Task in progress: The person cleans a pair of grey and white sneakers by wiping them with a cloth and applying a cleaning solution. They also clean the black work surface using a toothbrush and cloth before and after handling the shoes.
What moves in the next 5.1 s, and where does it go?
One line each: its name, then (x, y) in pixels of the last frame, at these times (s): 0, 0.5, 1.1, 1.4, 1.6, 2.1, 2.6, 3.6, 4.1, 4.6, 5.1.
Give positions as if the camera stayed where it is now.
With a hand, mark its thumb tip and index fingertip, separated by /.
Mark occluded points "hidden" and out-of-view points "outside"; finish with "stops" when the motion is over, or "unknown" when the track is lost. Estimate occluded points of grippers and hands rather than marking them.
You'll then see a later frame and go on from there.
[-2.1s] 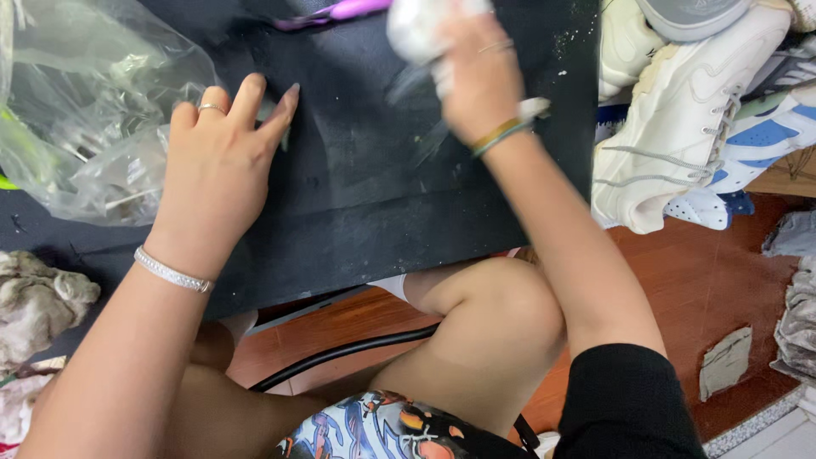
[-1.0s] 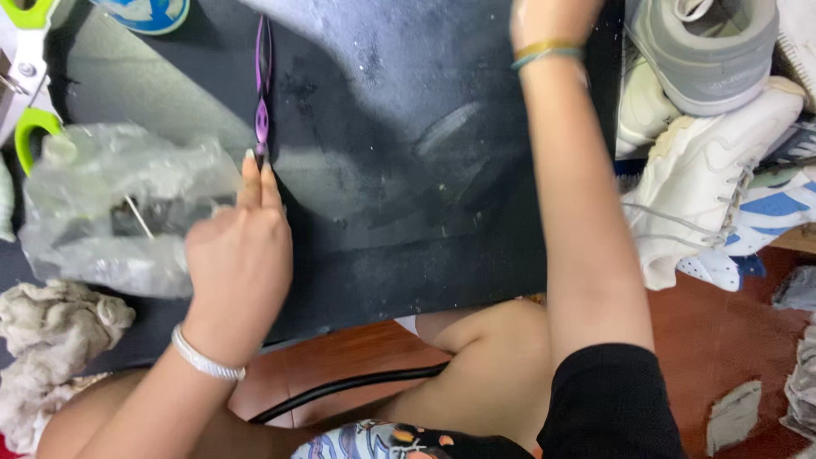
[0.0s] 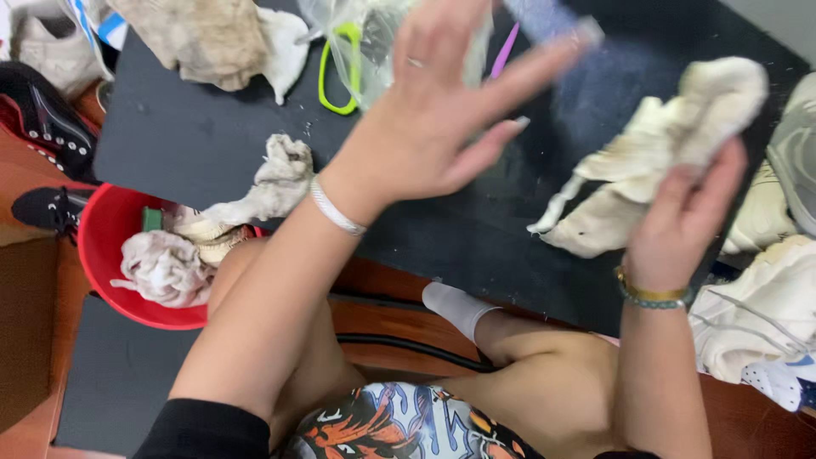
off-white stained cloth: (663, 147) (382, 81) (412, 86) stops
frayed greyish-white rag: (278, 179) (292, 162) (420, 209) (415, 206) (480, 209) (650, 278) (619, 260) (642, 207) (651, 141) (693, 161) (701, 109)
left hand: (498, 117)/(551, 42) (293, 177)/(273, 127) (407, 160)/(395, 169) (344, 103)/(337, 120) (380, 145)/(364, 153) (500, 243)/(497, 219) (510, 216)/(514, 195) (503, 188)/(515, 169) (451, 194)/(460, 169) (445, 210)/(454, 179) (460, 208)/(472, 175)
right hand: (674, 162)/(707, 127) (439, 138)/(452, 81) (467, 224)/(459, 218) (495, 262)/(495, 248) (583, 275)/(586, 238) (808, 322)/(752, 260) (671, 307)/(700, 272) (607, 201)/(637, 167) (630, 97)/(632, 98) (683, 131)/(724, 107) (661, 63)/(668, 66)

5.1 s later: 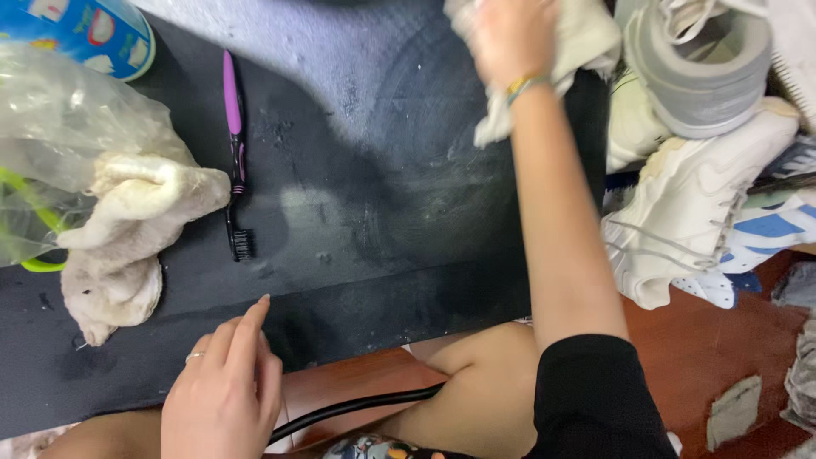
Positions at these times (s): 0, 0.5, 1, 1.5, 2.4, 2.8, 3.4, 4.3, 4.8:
frayed greyish-white rag: (542, 45) (385, 311) (486, 276) (335, 248) (335, 247) (423, 332) (423, 230) (564, 206) (522, 291)
purple and black toothbrush: (237, 153) (237, 153) (237, 153) (220, 204) (161, 269) (164, 261) (184, 245) (189, 226) (191, 231)
left hand: (263, 347)/(261, 300) (210, 325)/(207, 290) (251, 290)/(240, 258) (191, 313)/(176, 277) (52, 346)/(115, 335) (57, 330)/(121, 316) (88, 313)/(138, 294) (94, 294)/(135, 285) (107, 292)/(140, 279)
right hand: (472, 10)/(485, 7) (341, 354)/(312, 356) (515, 222)/(534, 194) (344, 160)/(321, 123) (333, 214)/(345, 176) (462, 322)/(458, 292) (369, 221)/(375, 173) (546, 229)/(582, 203) (534, 270)/(529, 225)

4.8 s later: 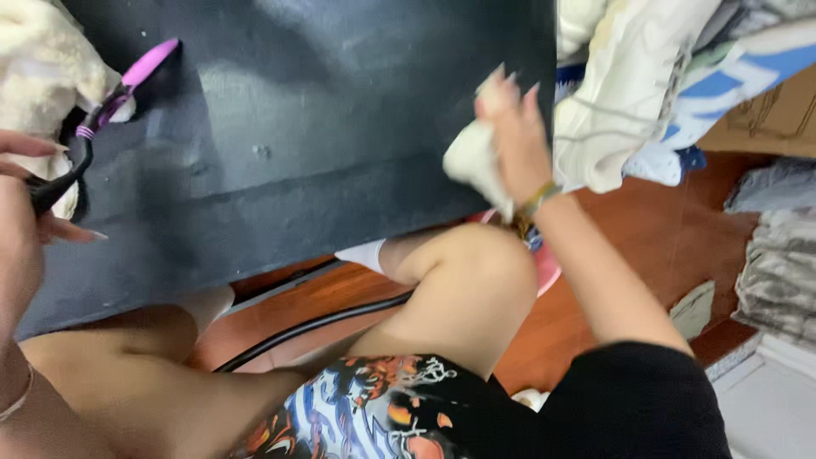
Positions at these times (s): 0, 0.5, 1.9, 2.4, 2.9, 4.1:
frayed greyish-white rag: (478, 150) (450, 151) (131, 229) (214, 175) (226, 162) (231, 154)
purple and black toothbrush: (102, 117) (111, 110) (101, 158) (530, 97) (493, 101) (508, 101)
left hand: (3, 172)/(45, 164) (12, 166)/(53, 159) (59, 216)/(31, 171) (227, 228)/(213, 166) (267, 221)/(260, 158) (262, 213)/(270, 154)
right hand: (492, 140)/(481, 88) (479, 141)/(467, 95) (197, 160)/(161, 113) (508, 125)/(514, 134) (502, 107)/(512, 131) (487, 121)/(507, 134)

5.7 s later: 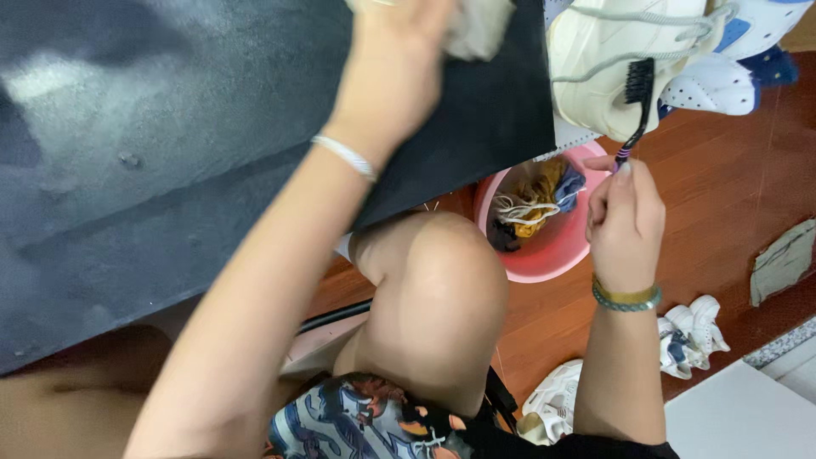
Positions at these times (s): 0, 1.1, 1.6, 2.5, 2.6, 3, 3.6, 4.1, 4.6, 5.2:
frayed greyish-white rag: (465, 26) outside (485, 109) outside outside outside outside outside outside outside
purple and black toothbrush: (625, 150) (570, 179) (573, 193) outside outside (48, 45) (140, 136) (203, 138) (123, 169) (123, 169)
left hand: (427, 44)/(445, 15) outside (472, 127)/(517, 50) outside outside outside outside outside outside outside
right hand: (626, 166)/(587, 173) (575, 188)/(543, 197) (579, 193)/(543, 190) outside outside (102, 71)/outside (192, 165)/(177, 156) (247, 191)/(186, 136) (35, 190)/outside outside

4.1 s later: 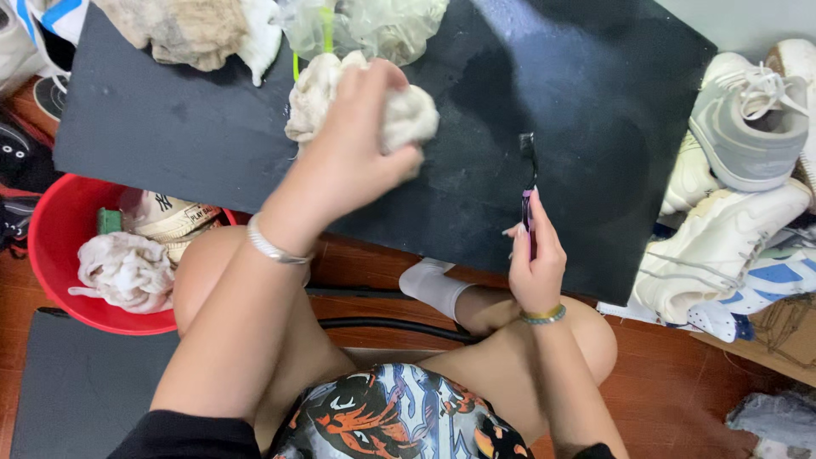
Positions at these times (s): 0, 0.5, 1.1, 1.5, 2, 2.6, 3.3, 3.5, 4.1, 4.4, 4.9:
off-white stained cloth: (319, 99) (319, 99) (319, 99) (319, 99) (319, 99) (361, 125) outside outside (19, 203) (81, 240) (77, 228)
frayed greyish-white rag: (398, 115) (469, 128) outside (635, 38) outside (691, 106) (442, 113) (351, 99) (147, 204) (159, 224) (174, 216)
purple and black toothbrush: (529, 198) (452, 179) stops
brown-stained beige cloth: (179, 28) (179, 28) (179, 28) (179, 28) (179, 28) (179, 28) (179, 28) (188, 17) (112, 206) hidden hidden
long white cloth: (260, 38) (260, 38) (260, 38) (260, 38) (260, 38) (260, 38) (260, 38) (260, 38) (260, 38) (260, 38) (216, 31)
left hand: (404, 154)/(400, 90) (463, 147)/(465, 70) (482, 147)/(485, 91) (476, 149)/(485, 102) (445, 158)/(451, 114) (373, 153)/(380, 133) (242, 54)/outside (226, 44)/outside (67, 249)/(33, 180) (184, 292)/(136, 240) (174, 286)/(152, 236)
right hand: (523, 232)/(532, 194) (503, 180)/(510, 135) (478, 4)/(481, 1) (640, 48)/(637, 42) (486, 21)/(477, 6) (685, 114)/(685, 103) (471, 148)/(475, 83) (380, 131)/(388, 60) (199, 208)/(182, 162) (184, 237)/(167, 224) (257, 66)/(243, 27)

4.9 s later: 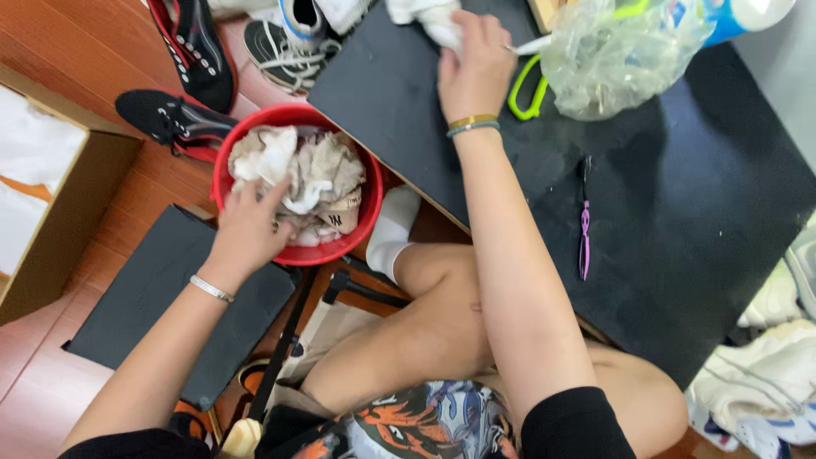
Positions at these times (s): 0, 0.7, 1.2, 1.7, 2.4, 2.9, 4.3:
long white cloth: (431, 19) (415, 97) (286, 191) (276, 183) (294, 179) (294, 179) hidden
blue and white cleaner bottle: (739, 15) (739, 15) (739, 15) hidden hidden hidden (733, 39)
left hand: (288, 229)/(287, 178) (310, 214)/(318, 177) (283, 211)/(262, 146) (297, 257)/(295, 222) (281, 212)/(273, 208) (374, 190)/(368, 116) (746, 21)/(731, 5)
right hand: (443, 58)/(452, 21) (476, 151)/(468, 127) (319, 236)/(303, 210) (311, 239)/(290, 204) (319, 207)/(328, 203) (487, 219)/(505, 183) (739, 275)/(771, 261)

